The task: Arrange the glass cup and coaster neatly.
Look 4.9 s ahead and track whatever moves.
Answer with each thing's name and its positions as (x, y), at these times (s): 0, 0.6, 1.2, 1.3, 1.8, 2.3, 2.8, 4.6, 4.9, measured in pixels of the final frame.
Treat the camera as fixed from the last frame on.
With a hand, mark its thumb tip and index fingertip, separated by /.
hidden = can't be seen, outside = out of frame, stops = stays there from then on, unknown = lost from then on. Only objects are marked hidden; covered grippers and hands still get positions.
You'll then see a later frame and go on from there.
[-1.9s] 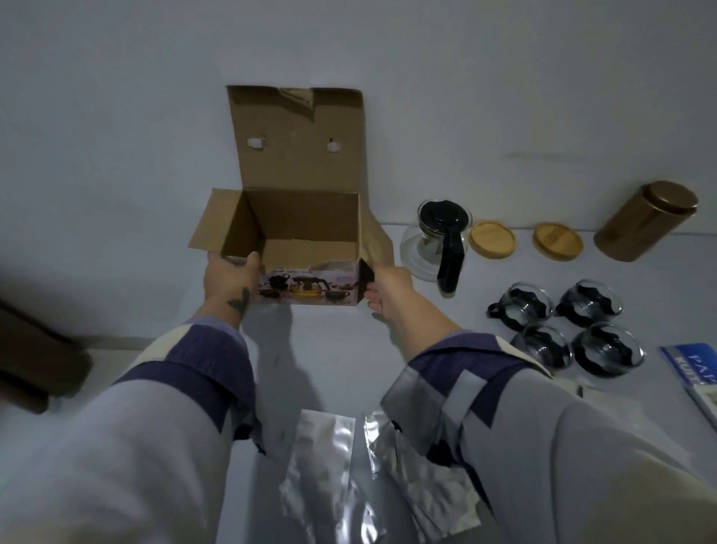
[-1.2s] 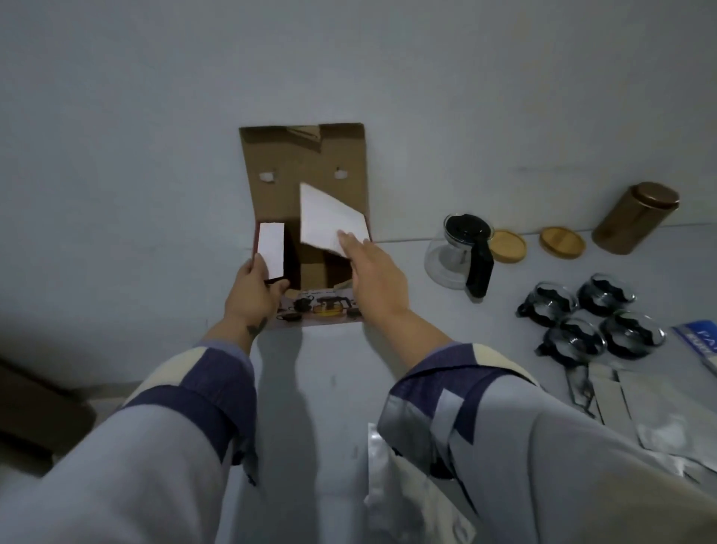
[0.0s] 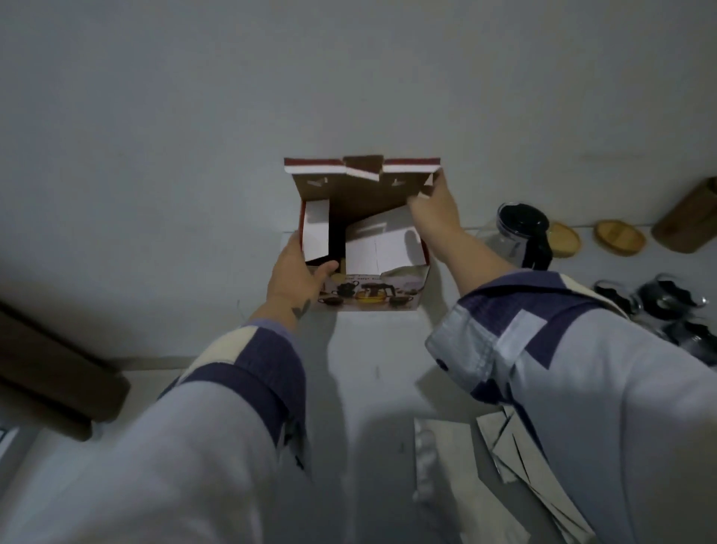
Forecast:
red cardboard tea set box: (364, 245) (362, 255) (362, 247) (362, 242) (363, 232) (358, 232) (365, 231) (425, 233) (425, 233)
round wooden coaster: (563, 238) (563, 238) (563, 238) (563, 238) (563, 238) (563, 238) hidden (565, 234) (560, 271)
left hand: (336, 261)/(302, 230) (301, 253)/(304, 232) (306, 254)/(309, 238) (306, 250)/(308, 233) (306, 225)/(307, 211) (304, 242)/(308, 223) (326, 242)/(323, 221) (557, 356)/(519, 299) (557, 356)/(518, 299)
right hand: (411, 194)/(425, 160) (425, 253)/(419, 234) (421, 254)/(416, 240) (421, 249)/(416, 236) (419, 240)/(416, 222) (415, 246)/(411, 226) (427, 263)/(423, 220) (590, 251)/(593, 251) (596, 265)/(593, 267)

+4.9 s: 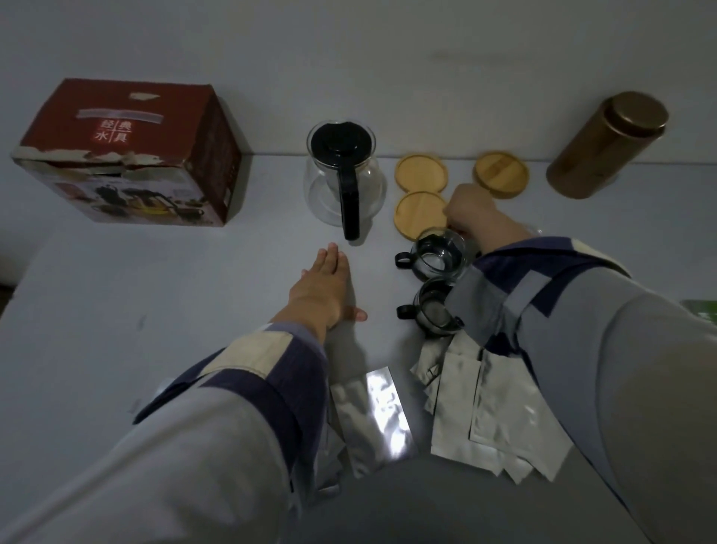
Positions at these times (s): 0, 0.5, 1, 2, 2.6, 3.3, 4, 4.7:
glass cup with black handle: (438, 307) (438, 307) (441, 306) (461, 201) (424, 154) (424, 160) stops
glass cup with black handle: (438, 255) (438, 255) (438, 255) (438, 255) (438, 255) (438, 255) (436, 265) (427, 204)
left hand: (363, 315)/(341, 246) (366, 311)/(340, 249) (369, 290)/(338, 253) stops
right hand: (453, 209)/(456, 212) (452, 198)/(454, 212) (419, 304)/(471, 260) (429, 213)/(490, 177) (399, 158)/(443, 134) (432, 199)/(453, 168) (414, 286)/(459, 243) (400, 218)/(448, 188)

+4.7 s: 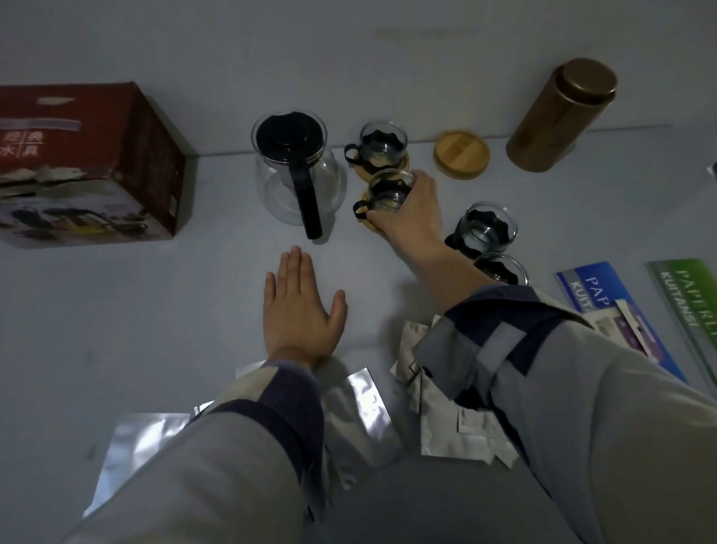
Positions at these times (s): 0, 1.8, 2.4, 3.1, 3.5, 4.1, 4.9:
round striped wooden coaster: (462, 153) (475, 154) (477, 195) (500, 207) stops
glass cup with black handle: (501, 273) (501, 273) (501, 273) (501, 273) (484, 281) (502, 223) (457, 143)
left hand: (338, 287)/(302, 251) (392, 268)/(376, 243) stops
right hand: (364, 211)/(409, 174) (491, 166)/(491, 171) (501, 205)/(503, 210) (522, 208)/(531, 210) (472, 318)/(512, 267) (500, 253)/(531, 216) (449, 159)/(485, 137)

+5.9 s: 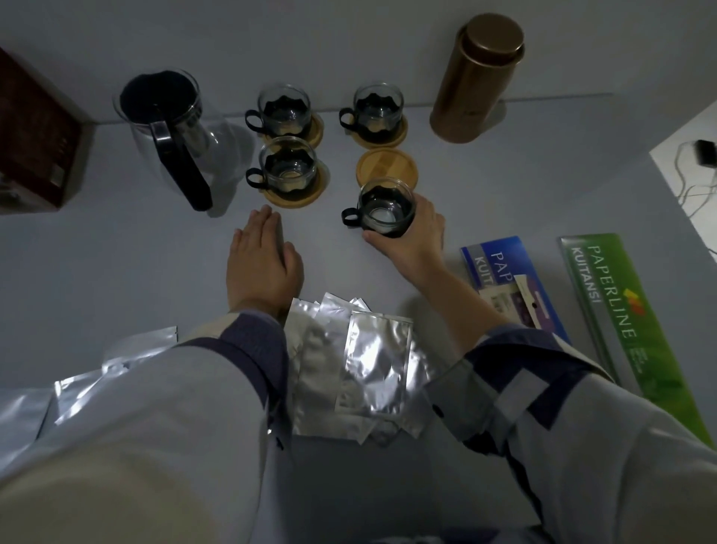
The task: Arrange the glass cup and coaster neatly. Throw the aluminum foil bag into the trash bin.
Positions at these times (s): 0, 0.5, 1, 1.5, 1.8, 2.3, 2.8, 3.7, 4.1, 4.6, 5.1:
glass cup with black handle: (387, 207) (390, 169) (386, 148) (389, 154) (386, 162) stops
bronze canister lid: (493, 38) (493, 38) (493, 38) (493, 38) (493, 38) (493, 38) (489, 36) (483, 29) (512, 105) (476, 175) (479, 177)
left hand: (287, 244)/(272, 214) (287, 242)/(272, 212) (287, 241)/(273, 211) (287, 241)/(273, 210) (286, 240)/(274, 210) (296, 237)/(274, 210) (432, 99)/(414, 63) (489, 107)/(448, 72) (480, 107)/(449, 72) (484, 111)/(444, 70) (430, 133)/(426, 106)
right hand: (365, 233)/(405, 198) (368, 193)/(410, 159) (365, 170)/(407, 140) (364, 185)/(417, 142) (357, 193)/(407, 153) (392, 213)/(421, 169) (493, 30)/(485, 19) (487, 2)/outside (507, 108)/(511, 86) (466, 183)/(479, 167) (444, 209)/(453, 168)

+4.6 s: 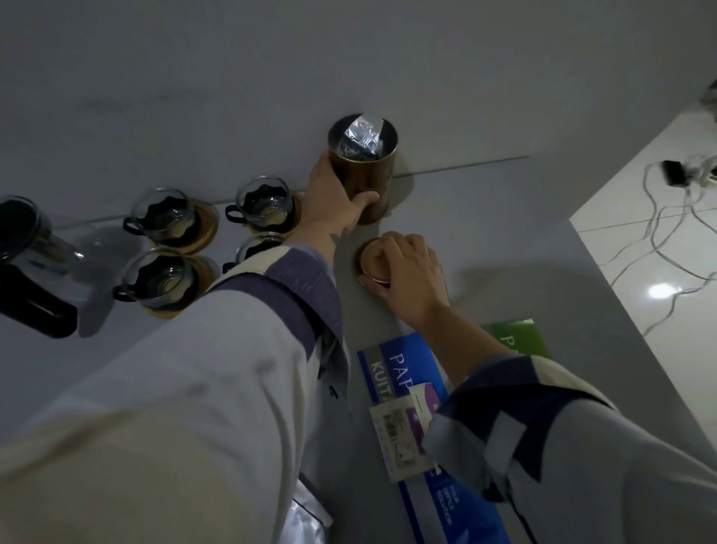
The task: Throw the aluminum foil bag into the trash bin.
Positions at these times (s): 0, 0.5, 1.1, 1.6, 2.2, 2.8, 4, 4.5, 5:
bunch of aluminum foil bags: (307, 516) (307, 516) (245, 446) (235, 459) (179, 443) (129, 514) outside outside outside
left hand: (376, 197)/(334, 157) (283, 249)/(278, 220) outside/(127, 485) outside/(123, 490) outside outside outside outside outside
right hand: (362, 275)/(377, 255) (317, 322)/(332, 270) outside/(284, 456) (192, 512)/(228, 453) outside/(173, 428) outside/(101, 529) outside/(16, 539) outside outside

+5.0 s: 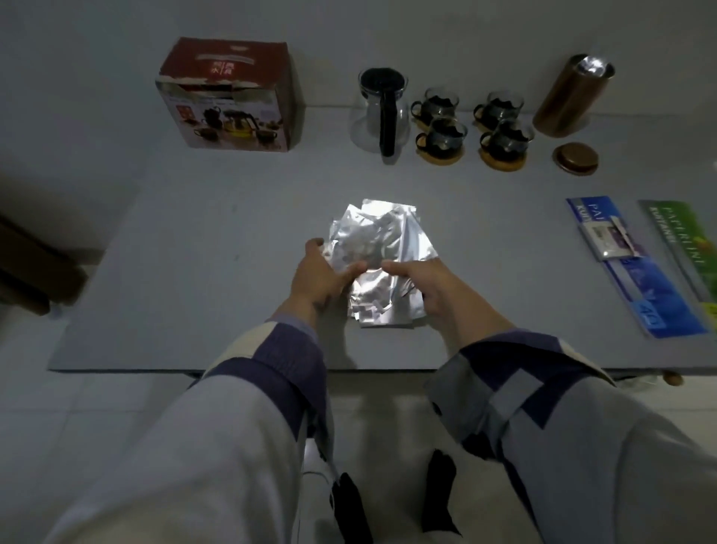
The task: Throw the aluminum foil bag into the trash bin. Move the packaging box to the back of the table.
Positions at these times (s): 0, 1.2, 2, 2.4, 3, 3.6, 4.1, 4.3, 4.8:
bunch of aluminum foil bags: (381, 260) outside outside hidden hidden hidden hidden hidden hidden
blue receipt book with small packet on top: (630, 265) (630, 265) (630, 265) (630, 265) (612, 268) (627, 264) (685, 199) (702, 165) (662, 163)
green receipt book: (686, 249) (686, 249) (686, 249) (686, 249) (670, 260) (673, 254) (708, 158) (712, 112) (655, 134)
left hand: (370, 264)/(325, 244) outside outside outside (614, 240)/(573, 198) (620, 229)/(600, 187) (680, 139)/(665, 122) (692, 111)/(668, 92) (667, 108)/(627, 105)
right hand: (366, 268)/(389, 266) outside outside outside (671, 261)/outside (682, 260)/outside outside outside (680, 139)/(663, 139)

